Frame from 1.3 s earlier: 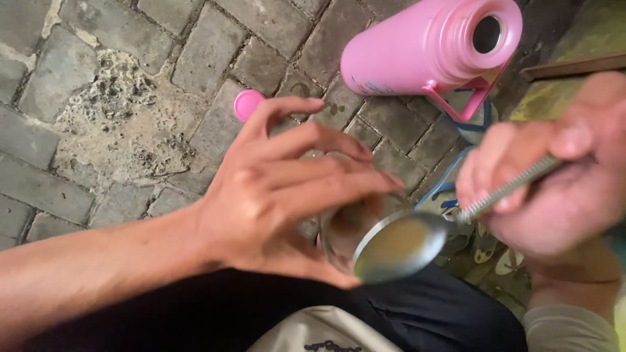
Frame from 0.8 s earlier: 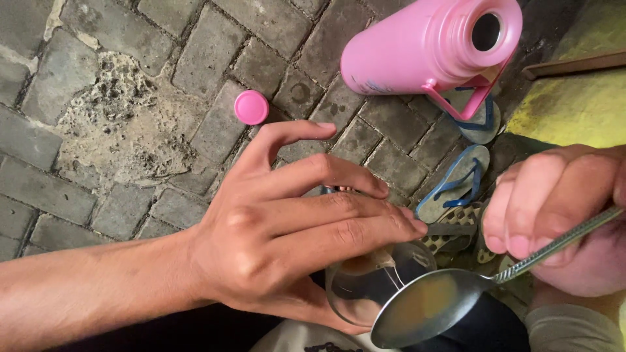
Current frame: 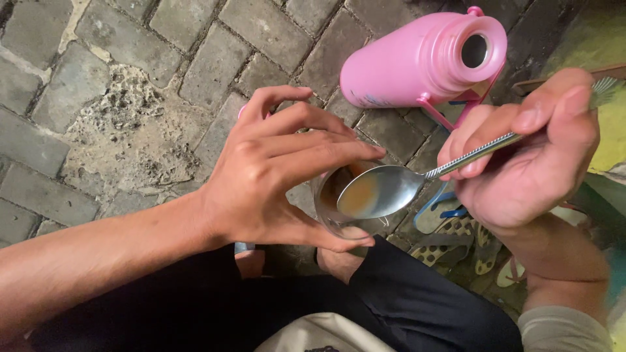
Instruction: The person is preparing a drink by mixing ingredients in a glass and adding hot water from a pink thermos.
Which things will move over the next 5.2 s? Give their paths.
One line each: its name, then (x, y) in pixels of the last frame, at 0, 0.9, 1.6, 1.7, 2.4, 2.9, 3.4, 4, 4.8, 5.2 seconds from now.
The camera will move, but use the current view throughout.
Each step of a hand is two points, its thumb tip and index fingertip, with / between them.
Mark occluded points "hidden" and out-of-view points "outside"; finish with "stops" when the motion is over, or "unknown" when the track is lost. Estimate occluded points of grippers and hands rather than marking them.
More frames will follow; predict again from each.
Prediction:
clear drinking glass: (350, 196) (377, 254) (335, 148) (328, 144) (298, 106) (297, 102) (306, 102) (304, 101) (301, 100) (307, 105)
metal spoon: (440, 171) (482, 258) (386, 182) (376, 176) (320, 118) (313, 111) (327, 102) (319, 109) stops
pink thermos cap: (242, 110) (242, 110) (242, 110) (242, 110) (242, 110) (242, 110) (242, 110) (242, 110) (242, 110) (267, 124)
left hand: (365, 236)/(377, 151) (369, 301)/(399, 225) (339, 204)/(354, 132) (332, 197)/(350, 124) (307, 138)/(308, 90) (301, 124)/(301, 85) (308, 123)/(309, 87) (304, 120)/(309, 95) (296, 125)/(304, 82) (261, 148)/(265, 96)
right hand: (595, 104)/(526, 134) outside/(576, 173) (418, 205)/(425, 191) (397, 203)/(398, 187) (327, 121)/(329, 120) (320, 115)/(320, 111) (332, 98)/(324, 101) (318, 110)/(317, 106) (334, 148)/(340, 120) (328, 169)/(324, 147)

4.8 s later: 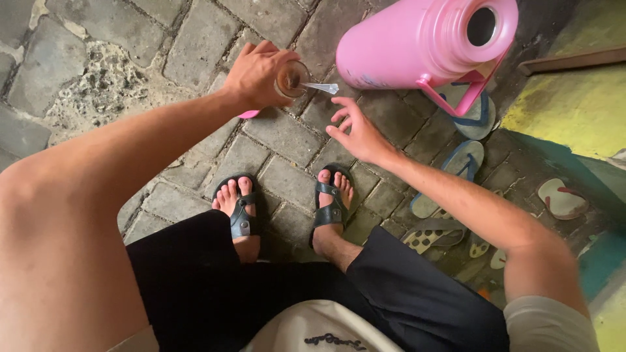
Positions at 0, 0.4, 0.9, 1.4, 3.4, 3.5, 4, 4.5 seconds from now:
clear drinking glass: (291, 78) (297, 84) (297, 84) (297, 84) (297, 84) (297, 84) (291, 81) (241, 55)
metal spoon: (316, 86) (316, 86) (316, 86) (316, 86) (316, 86) (316, 86) (317, 89) (304, 65)
pink thermos cap: (248, 112) (252, 105) hidden (621, 23) (502, 20) (497, 20) stops
left hand: (289, 105)/(297, 59) (253, 130)/(255, 74) (326, 104)/outside (447, 76)/outside (384, 100)/outside (325, 107)/(366, 6) (287, 103)/(297, 62) (260, 109)/(257, 33)
right hand: (329, 131)/(336, 100) (323, 153)/(318, 129) (367, 123)/(394, 68) (474, 66)/outside (421, 95)/(462, 24) (388, 138)/(414, 110) (320, 139)/(323, 121) (305, 152)/(337, 132)

